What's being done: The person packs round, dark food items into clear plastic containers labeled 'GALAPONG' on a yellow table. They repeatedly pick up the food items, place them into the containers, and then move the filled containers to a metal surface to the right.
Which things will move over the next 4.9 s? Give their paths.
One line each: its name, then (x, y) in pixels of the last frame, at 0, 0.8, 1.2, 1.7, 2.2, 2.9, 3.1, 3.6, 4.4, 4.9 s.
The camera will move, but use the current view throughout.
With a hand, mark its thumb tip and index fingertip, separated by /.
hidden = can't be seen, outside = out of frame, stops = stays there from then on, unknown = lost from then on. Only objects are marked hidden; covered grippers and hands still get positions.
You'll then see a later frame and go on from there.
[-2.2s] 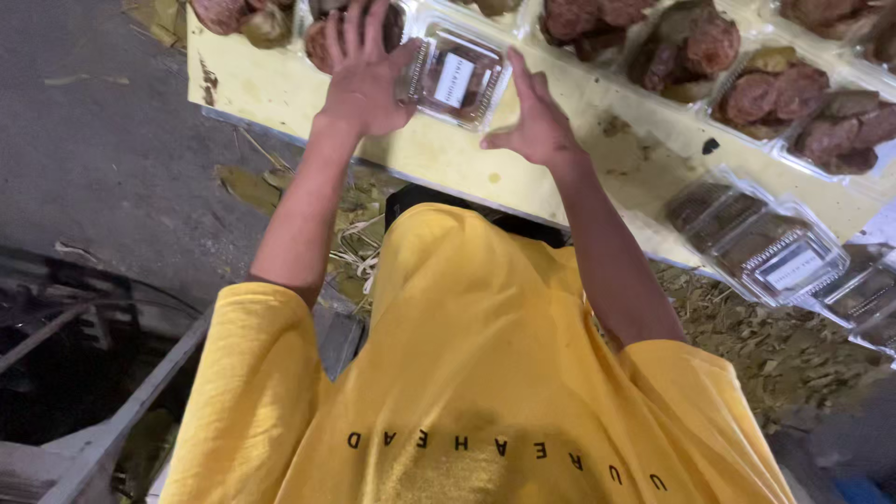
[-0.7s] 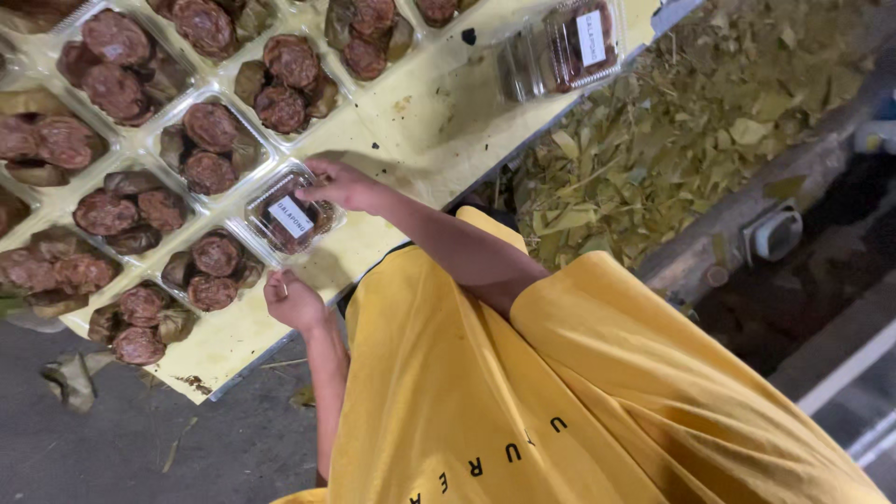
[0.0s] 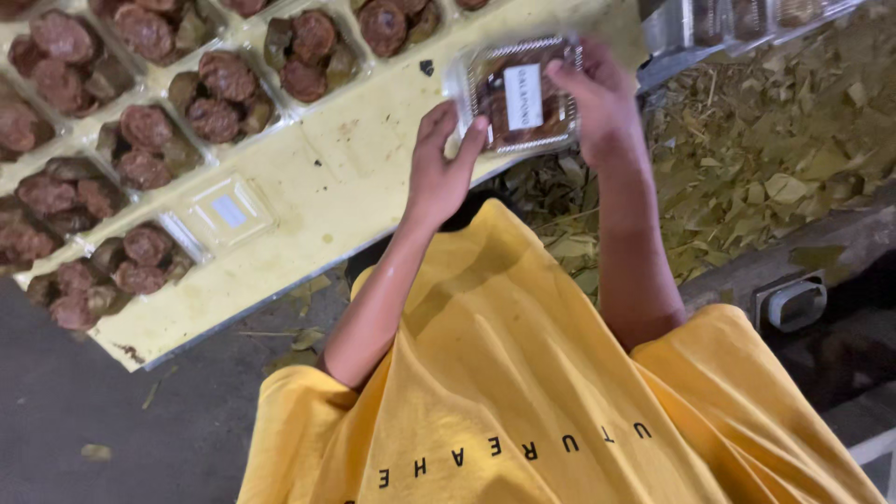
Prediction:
clear GALAPONG food container: (522, 97) (786, 65) outside outside outside (555, 35) (555, 41) outside outside outside
tall stack of filled containers: (735, 20) (735, 20) (735, 20) (735, 20) outside outside outside outside outside outside
left hand: (482, 122)/(468, 107) (754, 75)/outside outside outside outside (532, 63)/(532, 47) (540, 67)/(536, 46) outside outside outside
right hand: (556, 66)/(562, 39) (894, 61)/(821, 45) outside outside outside outside outside outside outside outside

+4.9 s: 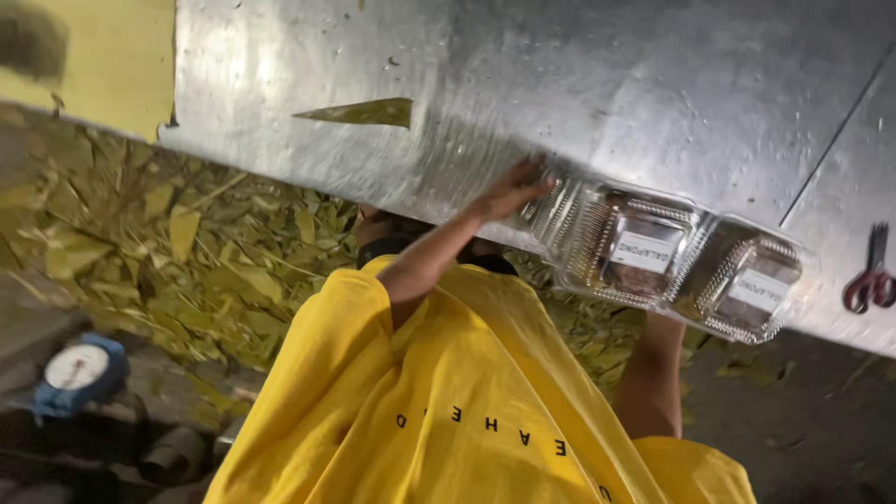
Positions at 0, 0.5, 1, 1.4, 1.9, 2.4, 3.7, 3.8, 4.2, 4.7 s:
clear GALAPONG food container: (637, 249) (789, 156) hidden hidden hidden hidden hidden hidden hidden hidden
clear GALAPONG food container: hidden hidden hidden hidden outside outside (32, 98) (79, 111) (118, 126) (122, 120)
left hand: (550, 185)/(543, 146) (324, 248)/(303, 236) (214, 253)/(212, 265) outside outside outside outside (17, 113)/outside outside outside
right hand: (591, 212)/(578, 205) (515, 212)/(509, 212) (366, 129)/(363, 130) (66, 149)/(65, 143) outside/(20, 33) outside/(13, 37) (117, 124)/(131, 112) (150, 139)/(164, 129) (158, 159)/(191, 159) (13, 116)/(51, 42)

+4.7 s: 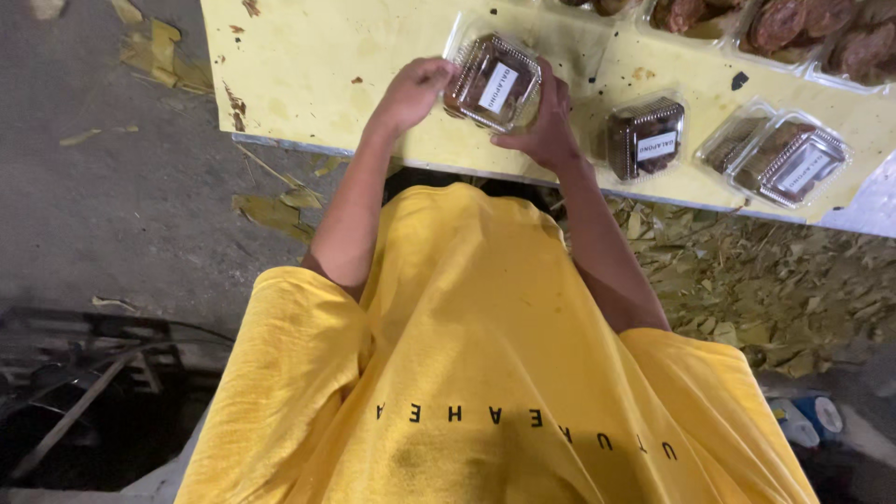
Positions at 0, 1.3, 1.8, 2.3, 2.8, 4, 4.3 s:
clear GALAPONG food container: (644, 137) (644, 137) (644, 137) (592, 134) (498, 115) (593, 170) (599, 168)
clear GALAPONG food container: (493, 81) (485, 99) (481, 107) (592, 169) (491, 157) (646, 192) (658, 192)
short stack of filled containers: (778, 157) (778, 157) (778, 157) (778, 157) (778, 157) (570, 147) (578, 142)
left hand: (447, 72)/(453, 68) (439, 85)/(453, 44) (428, 138)/(460, 43) (536, 154)/(589, 107) (461, 113)/(469, 108) (566, 172)/(545, 118) (580, 174)/(569, 116)
right hand: (491, 146)/(542, 57) (488, 161)/(532, 74) (489, 168)/(532, 78) (604, 193)/(627, 175) (523, 178)/(557, 145) (738, 199)/(706, 171) (702, 190)/(697, 156)

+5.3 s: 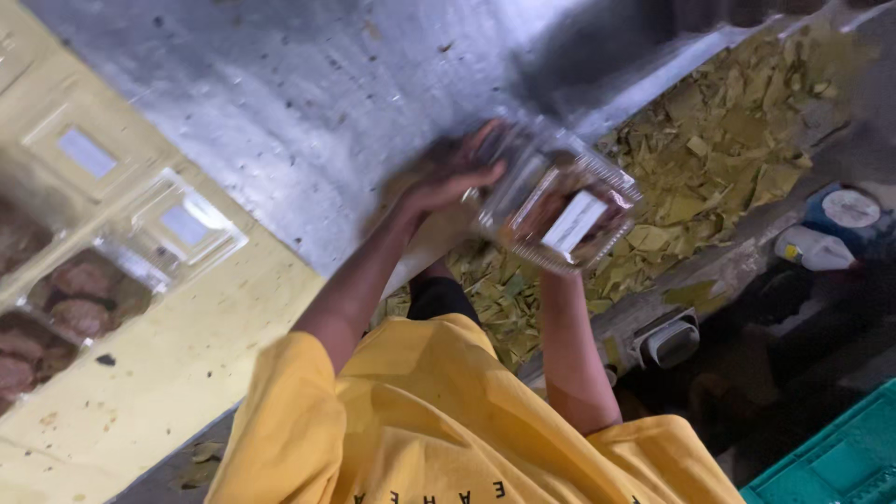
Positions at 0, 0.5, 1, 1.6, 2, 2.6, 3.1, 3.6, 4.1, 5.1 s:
clear GALAPONG food container: (567, 213) (749, 67) hidden hidden hidden hidden hidden hidden hidden hidden
clear GALAPONG food container: (87, 294) (87, 294) outside outside outside outside outside (117, 193) (744, 21) hidden
clear GALAPONG food container: (24, 350) (24, 350) (24, 350) (24, 350) (24, 350) (24, 350) (24, 350) (24, 350) outside outside
short stack of filled containers: (507, 175) (633, 81) hidden hidden hidden hidden hidden hidden hidden hidden
left hand: (503, 168)/(499, 117) (673, 15)/(663, 7) (201, 220)/(167, 241) (88, 310)/(16, 293) (97, 313)/(18, 271) (92, 318)/(111, 314) (80, 332)/(95, 327) (143, 293)/(98, 283) (192, 245)/(119, 233) (73, 359)/(41, 343)
right hand: (597, 198)/(585, 164) (706, 126)/(670, 90) (455, 215)/(455, 231) (150, 297)/(59, 237) (143, 289)/(67, 214) (97, 258)/(106, 200) (92, 263)/(100, 215) (316, 166)/(292, 120) outside (361, 123)/(356, 106)

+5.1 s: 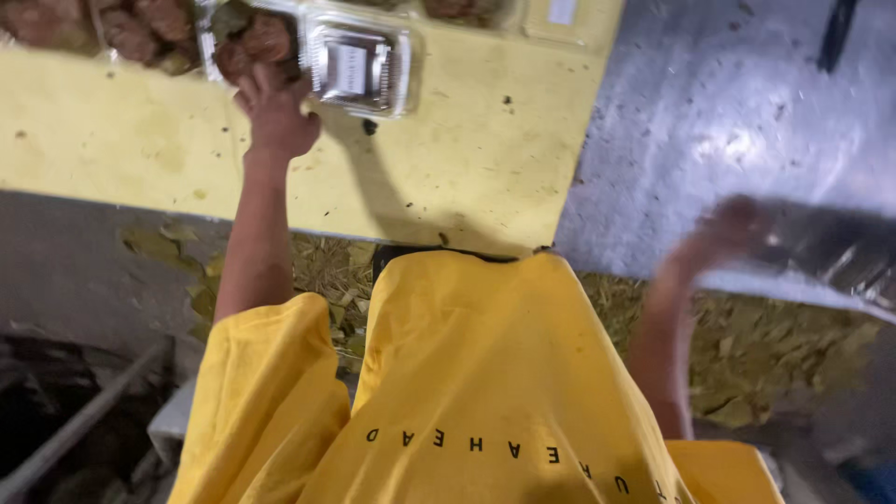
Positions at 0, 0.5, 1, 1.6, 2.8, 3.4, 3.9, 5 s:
clear GALAPONG food container: (356, 66) (292, 92) (299, 78) (302, 106) (535, 177) stops
clear GALAPONG food container: (252, 42) (252, 42) (252, 42) (252, 42) (280, 144) (316, 145) (316, 152) (595, 182)
clear GALAPONG food container: (151, 31) (151, 31) (151, 31) (151, 31) (151, 31) (151, 31) (151, 31) (240, 121)
left hand: (315, 118)/(310, 81) (270, 130)/(247, 41) (277, 104)/(258, 35) (288, 138)/(290, 138) (291, 160)/(234, 127) (257, 139)/(272, 91) (267, 185)/(262, 181) (381, 171)/(361, 159)
right hand: (751, 204)/(747, 187) (324, 151)/(334, 53) (334, 137)/(351, 46) (335, 119)/(370, 91) (542, 170)/(560, 152) (338, 198)/(349, 104) (327, 188)/(362, 111) (615, 183)/(640, 151)

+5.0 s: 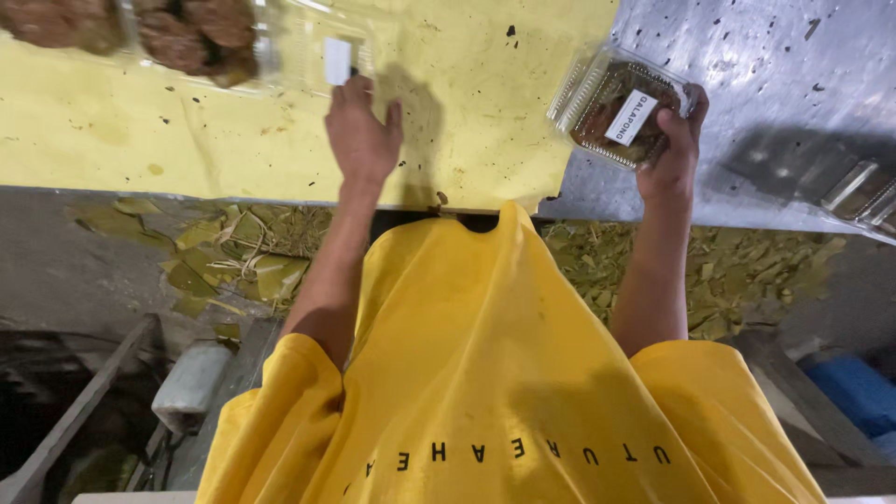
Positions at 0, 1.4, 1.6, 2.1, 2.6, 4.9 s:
clear GALAPONG food container: (630, 115) (638, 135) stops
clear GALAPONG food container: (203, 35) (393, 88) (394, 88) (395, 100) (539, 144) (761, 177)
clear GALAPONG food container: (63, 20) (63, 20) (63, 20) (63, 20) (63, 20) (418, 84)
left hand: (396, 103)/(372, 88) (339, 111)/(347, 28) (344, 112)/(348, 24) (334, 134)/(340, 134) (438, 181)/(433, 159) (343, 87)/(338, 64)
right hand: (666, 116)/(691, 80) (415, 156)/(453, 50) (414, 155)/(454, 48) (426, 103)/(459, 69) (586, 149)/(601, 97) (428, 147)/(471, 51)

